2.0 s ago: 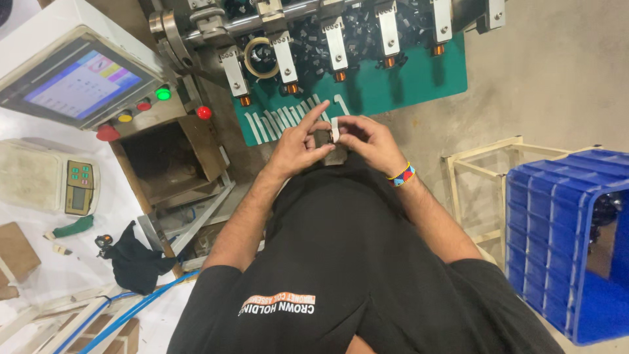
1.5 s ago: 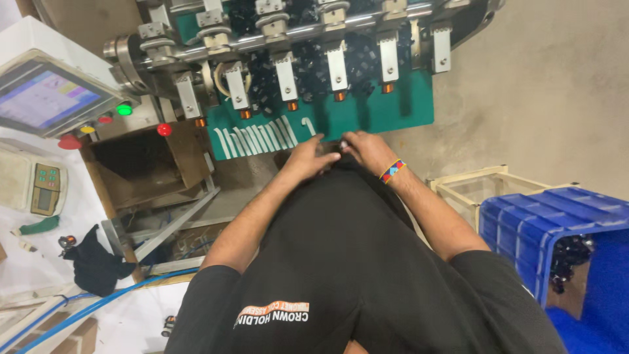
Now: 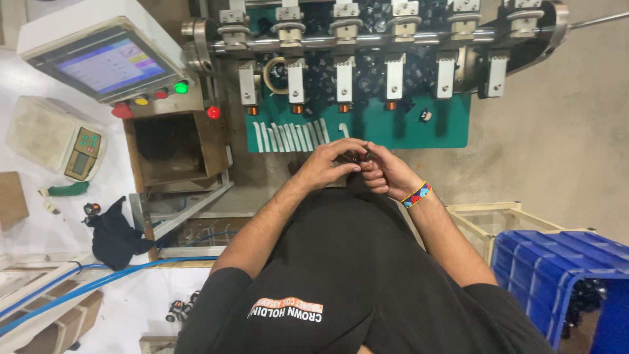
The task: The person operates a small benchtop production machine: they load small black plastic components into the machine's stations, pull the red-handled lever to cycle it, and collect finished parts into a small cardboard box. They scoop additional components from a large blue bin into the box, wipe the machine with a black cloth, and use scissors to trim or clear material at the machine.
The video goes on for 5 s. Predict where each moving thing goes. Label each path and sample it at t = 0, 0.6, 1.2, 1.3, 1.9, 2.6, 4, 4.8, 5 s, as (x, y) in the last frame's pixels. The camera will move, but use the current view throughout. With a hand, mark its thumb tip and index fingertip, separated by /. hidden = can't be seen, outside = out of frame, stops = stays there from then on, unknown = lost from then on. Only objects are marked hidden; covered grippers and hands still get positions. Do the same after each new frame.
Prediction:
copper coil on black bobbin: (360, 156) (331, 140) (327, 151) (336, 146) (332, 135) (317, 157) (422, 127) stops
copper coil on black bobbin: (391, 105) (391, 105) (391, 105) (391, 105) (391, 105) (391, 105) (391, 105) (321, 135) (328, 161)
white tape strip: (345, 130) (345, 130) (343, 146) (352, 168) (346, 146) (320, 155) hidden hidden hidden
left hand: (357, 168)/(363, 151) (325, 146)/(325, 135) (332, 158)/(321, 139) (339, 154)/(326, 130) (336, 144)/(334, 124) (310, 172)/(315, 137) (372, 127)/(374, 127) (320, 147)/(321, 126) (321, 166)/(330, 151)
right hand: (371, 141)/(375, 168) (325, 178)/(323, 183) (343, 138)/(341, 134) (351, 154)/(346, 149) (358, 159)/(356, 162) (331, 159)/(332, 146) (389, 115)/(391, 101) (340, 167)/(331, 177) (337, 171)/(335, 177)

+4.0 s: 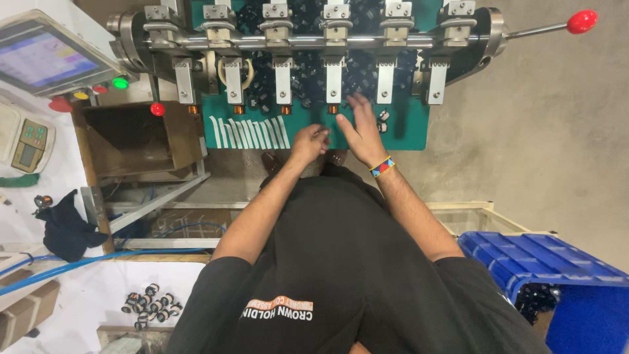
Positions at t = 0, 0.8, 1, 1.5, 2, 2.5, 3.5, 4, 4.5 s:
copper coil on black bobbin: (333, 109) (266, 136) (274, 162) (292, 138) (256, 154) (251, 144) (272, 157) (314, 158) (372, 123)
white tape strip: (283, 131) (283, 131) (283, 131) (283, 131) (283, 131) (261, 169) (279, 153) hidden hidden
left hand: (329, 126)/(333, 127) (267, 147)/(269, 125) (268, 166)/(279, 152) (285, 144)/(290, 131) (259, 158)/(256, 150) (260, 155)/(253, 134) (268, 167)/(276, 136) (316, 157)/(313, 138) (275, 96)/(273, 90)
right hand: (340, 117)/(344, 102) (286, 168)/(280, 178) (284, 172)/(285, 177) (282, 172)/(280, 180) (284, 123)/(284, 113) (260, 159)/(259, 148) (292, 149)/(294, 139) (323, 166)/(317, 150) (352, 136)/(355, 120)

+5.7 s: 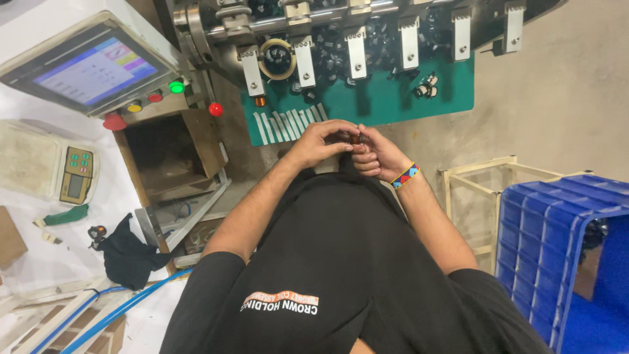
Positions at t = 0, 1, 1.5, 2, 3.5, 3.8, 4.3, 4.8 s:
copper coil on black bobbin: (354, 140) (353, 101) (308, 146) (314, 131) (378, 119) (379, 132) (403, 90) (403, 90)
white tape strip: (322, 112) (322, 112) (322, 112) (330, 155) (379, 118) hidden hidden hidden
left hand: (349, 146)/(355, 130) (345, 111)/(338, 100) (312, 151)/(301, 138) (314, 147)/(309, 115) (371, 134)/(357, 86) (372, 126)/(358, 110) (274, 97)/(235, 79) (264, 132)/(260, 123)
right hand: (363, 124)/(366, 149) (367, 131)/(361, 134) (317, 103)/(312, 97) (324, 139)/(325, 130) (389, 131)/(384, 107) (389, 133)/(390, 123) (379, 114)/(378, 103) (265, 96)/(261, 107)

